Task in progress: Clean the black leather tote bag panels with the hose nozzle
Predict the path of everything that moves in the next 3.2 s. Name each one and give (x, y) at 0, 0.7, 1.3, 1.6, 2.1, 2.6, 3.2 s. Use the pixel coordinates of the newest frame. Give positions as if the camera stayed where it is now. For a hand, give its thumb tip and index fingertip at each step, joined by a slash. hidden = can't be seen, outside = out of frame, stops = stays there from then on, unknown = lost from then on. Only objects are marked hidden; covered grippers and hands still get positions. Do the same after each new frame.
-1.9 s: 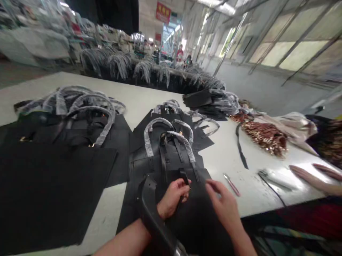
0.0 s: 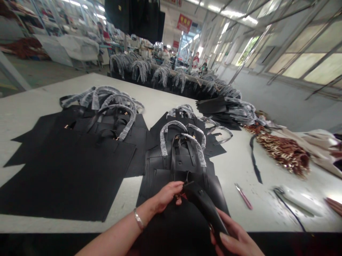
black hose nozzle: (206, 206) (210, 207) (219, 185) (221, 183) (231, 181) (220, 193) (266, 240)
black leather tote bag panel: (179, 217) (190, 216) (192, 207) (190, 198) (194, 193) stops
left hand: (187, 185)/(189, 193) (190, 183)/(192, 186) (194, 189)/(195, 186) (194, 189)/(195, 184) (193, 196)/(193, 182) (193, 195)/(192, 181) (190, 169)/(187, 160)
right hand: (221, 232)/(206, 206) (219, 219)/(211, 200) (220, 184)/(217, 183) (222, 183)/(221, 186) (227, 180)/(225, 174) (224, 193)/(218, 188) (273, 246)/(264, 233)

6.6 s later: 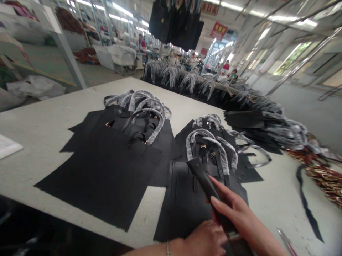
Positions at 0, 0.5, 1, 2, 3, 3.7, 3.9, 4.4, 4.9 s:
black hose nozzle: (207, 186) (212, 221) (197, 211) (198, 212) (197, 212) (197, 212) (198, 212) (203, 209) (232, 222)
black leather tote bag panel: (206, 217) (214, 224) (214, 224) (214, 224) (214, 224) (214, 224) (214, 224) (213, 231) (215, 231)
left hand: (227, 246)/(230, 242) (182, 178)/(182, 178) (183, 173)/(180, 175) (179, 163)/(179, 167) (180, 164)/(179, 166) (180, 165)/(181, 169) (180, 175)/(181, 173) (181, 184)/(183, 182) (189, 186)/(186, 184)
right hand: (208, 196)/(207, 179) (224, 245)/(214, 217) (203, 232)/(199, 205) (205, 231)/(200, 205) (206, 233)/(201, 206) (206, 237)/(200, 207) (206, 237)/(199, 206) (214, 226)/(206, 202) (242, 231)/(232, 216)

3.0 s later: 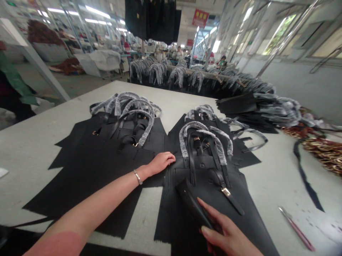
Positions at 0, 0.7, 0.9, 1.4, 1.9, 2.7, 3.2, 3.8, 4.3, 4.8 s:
black hose nozzle: (193, 206) (193, 206) (194, 206) (198, 202) (230, 210) (237, 195) (222, 207) (241, 208) (250, 208) (288, 217)
black leather tote bag panel: (211, 213) (211, 213) (211, 213) (211, 222) (214, 222) (211, 220) (207, 217) (207, 215) (208, 215) (213, 223)
left hand: (173, 160)/(174, 163) (174, 161)/(176, 165) (176, 171)/(176, 169) (176, 180)/(179, 177) (185, 181)/(182, 179) (189, 180)/(188, 177) (189, 179)/(188, 177) (189, 179)/(188, 176) (189, 179)/(188, 174) (188, 179)/(186, 177)
right hand: (201, 226)/(198, 199) (202, 230)/(197, 200) (202, 230)/(196, 199) (209, 218)/(202, 194) (239, 217)/(230, 203) (242, 199)/(237, 186) (229, 210)/(220, 194) (248, 208)/(240, 196) (254, 210)/(246, 197) (290, 218)/(280, 200)

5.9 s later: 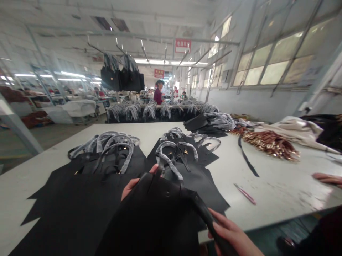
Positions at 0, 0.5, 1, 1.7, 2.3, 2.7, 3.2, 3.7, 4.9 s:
black hose nozzle: (205, 213) hidden hidden (213, 218) (199, 214) (189, 207) (180, 203) (174, 192) (207, 205)
black leather tote bag panel: (155, 224) (172, 230) (182, 234) (176, 230) (175, 232) (173, 227) (173, 226) hidden (177, 208)

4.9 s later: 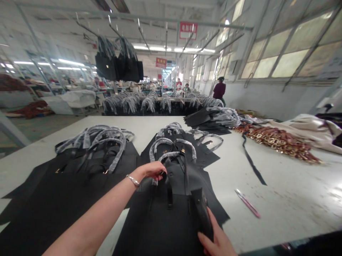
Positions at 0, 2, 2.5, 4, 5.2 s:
black hose nozzle: (203, 217) hidden (258, 248) (223, 208) (205, 208)
black leather tote bag panel: (163, 229) (109, 170) stops
black leather tote bag panel: (193, 185) (175, 203) (180, 212) (191, 222) (186, 225)
left hand: (167, 174)/(165, 177) (177, 175)/(175, 167) (188, 192)/(183, 176) (212, 221)/(202, 192) (185, 214)/(184, 216)

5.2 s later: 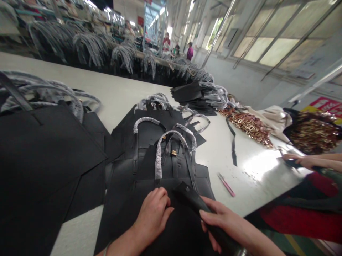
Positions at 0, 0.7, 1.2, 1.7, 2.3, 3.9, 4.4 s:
black hose nozzle: (197, 205) (202, 207) (201, 202) (193, 197) (197, 203) hidden hidden
left hand: (170, 206)/(169, 209) (171, 205)/(171, 202) unknown
right hand: (199, 211)/(190, 200) (208, 221)/(196, 198) (207, 219)/(192, 207) (194, 209)/(188, 188) (196, 207)/(189, 191) unknown

